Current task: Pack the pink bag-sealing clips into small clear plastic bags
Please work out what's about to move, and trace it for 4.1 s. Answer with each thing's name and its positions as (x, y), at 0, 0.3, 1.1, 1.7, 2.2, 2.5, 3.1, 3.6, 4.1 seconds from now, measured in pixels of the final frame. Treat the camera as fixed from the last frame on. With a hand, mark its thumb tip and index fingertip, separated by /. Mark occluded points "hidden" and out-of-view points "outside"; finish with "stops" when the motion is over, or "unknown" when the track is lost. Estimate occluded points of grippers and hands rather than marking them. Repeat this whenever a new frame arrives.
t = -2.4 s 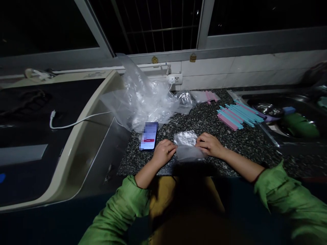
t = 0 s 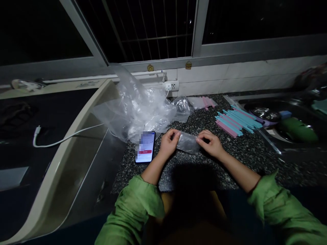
small clear plastic bag: (188, 143) (186, 149) (188, 153) (188, 150) (190, 146) (188, 140) (184, 139) stops
pink bag-sealing clip: (226, 129) (226, 129) (226, 129) (226, 129) (226, 129) (226, 129) (225, 129) (222, 130) (218, 130)
left hand: (180, 132)/(180, 135) (184, 137)/(183, 137) (186, 141)/(183, 143) (191, 145)/(186, 148) (193, 149)/(190, 149) (187, 141)/(185, 144) (185, 139)/(183, 141) (183, 138)/(182, 140) (182, 137)/(182, 137)
right hand: (196, 138)/(197, 140) (190, 144)/(192, 146) (193, 142)/(194, 144) (192, 141)/(194, 142) (195, 138)/(196, 141) (191, 142)/(192, 141) (215, 128)/(214, 128) (223, 130)/(225, 128) (221, 133)/(225, 134)

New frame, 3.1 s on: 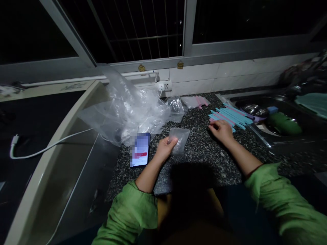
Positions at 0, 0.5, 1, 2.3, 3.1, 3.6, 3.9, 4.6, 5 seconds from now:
small clear plastic bag: (179, 140) (177, 139) (177, 141) (177, 144) (176, 147) (178, 148) stops
pink bag-sealing clip: (218, 127) (215, 128) (211, 129) (181, 138) stops
right hand: (209, 127)/(208, 126) (216, 128)/(218, 126) (215, 131)/(218, 132) (186, 140)/(187, 138) (185, 142)/(186, 139) (185, 143)/(184, 141) stops

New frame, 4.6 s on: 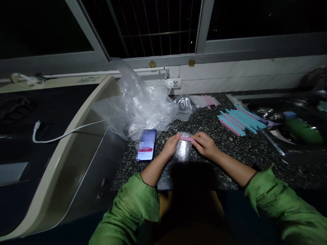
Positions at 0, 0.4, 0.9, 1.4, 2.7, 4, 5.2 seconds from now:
small clear plastic bag: (183, 148) (184, 147) (184, 148) (184, 148) (184, 147) (182, 145) (169, 140)
pink bag-sealing clip: (190, 140) (189, 139) (189, 139) (190, 140) (190, 137) (188, 135) (185, 133)
left hand: (182, 133)/(184, 140) (182, 133)/(183, 140) (182, 133)/(183, 140) (181, 134)/(184, 139) (182, 131)/(184, 138) (177, 130)/(180, 137) (163, 129)/(166, 136)
right hand: (192, 142)/(188, 138) (193, 142)/(188, 139) (193, 142)/(189, 138) (193, 142)/(188, 139) (194, 139)/(190, 136) (200, 136)/(197, 133) (194, 134)/(192, 131)

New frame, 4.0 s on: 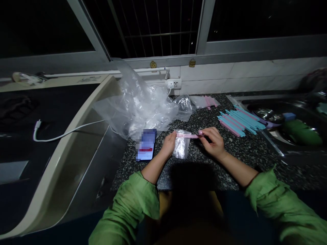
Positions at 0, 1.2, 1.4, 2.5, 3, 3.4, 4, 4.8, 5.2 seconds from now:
small clear plastic bag: (181, 145) (169, 140) (170, 141) (172, 142) (174, 143) (175, 143) (177, 142) (184, 144) (181, 143)
pink bag-sealing clip: (188, 135) (185, 133) (187, 132) (193, 133) (196, 137) (196, 137) (199, 136) (198, 136) (196, 137)
left hand: (177, 130)/(180, 137) (163, 129)/(166, 136) (162, 127)/(166, 136) (164, 127)/(169, 133) (167, 128)/(171, 136) (168, 129)/(172, 136) (180, 137)/(177, 135) (185, 143)/(184, 139) (183, 139)/(181, 139)
right hand: (200, 137)/(197, 133) (194, 134)/(192, 131) (196, 133)/(195, 130) (202, 133)/(201, 131) (195, 139)/(195, 133) (193, 139)/(194, 137) (198, 136)/(198, 135) (196, 137)/(196, 137) (194, 138)/(195, 138)

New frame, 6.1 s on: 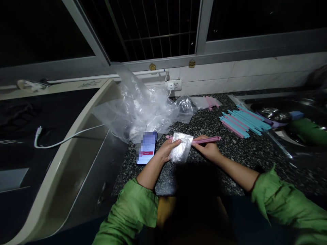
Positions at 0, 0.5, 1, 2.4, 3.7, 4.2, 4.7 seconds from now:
small clear plastic bag: (181, 147) (180, 147) (177, 145) (183, 148) (186, 154) stops
pink bag-sealing clip: (194, 141) (193, 141) (189, 138) (187, 141) (187, 143) stops
left hand: (183, 140)/(184, 142) (182, 138)/(182, 140) (178, 135)/(177, 138) (183, 141)/(181, 146) (191, 147)/(185, 151) (192, 147)/(188, 146) (189, 143)/(183, 145)
right hand: (192, 142)/(193, 142) (192, 143)/(192, 141) (200, 138)/(201, 137) (195, 143)/(196, 142) (191, 147)/(189, 144) stops

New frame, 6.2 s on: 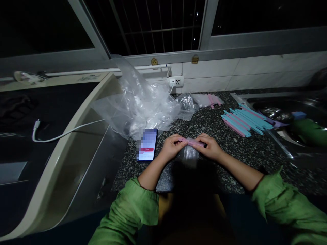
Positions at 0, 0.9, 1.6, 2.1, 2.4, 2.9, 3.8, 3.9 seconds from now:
small clear plastic bag: (190, 152) (191, 150) (192, 146) (191, 147) (191, 151) (188, 141) (201, 121) (204, 115)
pink bag-sealing clip: (192, 142) (194, 140) (196, 137) (196, 137) (193, 141) (188, 132) (207, 113) (211, 109)
left hand: (188, 141)/(187, 144) (191, 146)/(187, 148) (188, 143)/(185, 145) (182, 137)/(180, 131) (188, 141)/(186, 142) (180, 133)/(179, 134) (200, 129)/(195, 120) (204, 125)/(197, 113)
right hand: (193, 145)/(193, 145) (195, 142)/(195, 143) (197, 138)/(197, 139) (197, 139)/(197, 140) (194, 143)/(195, 142) (194, 142)/(197, 144) (209, 123)/(210, 123) (211, 119)/(212, 120)

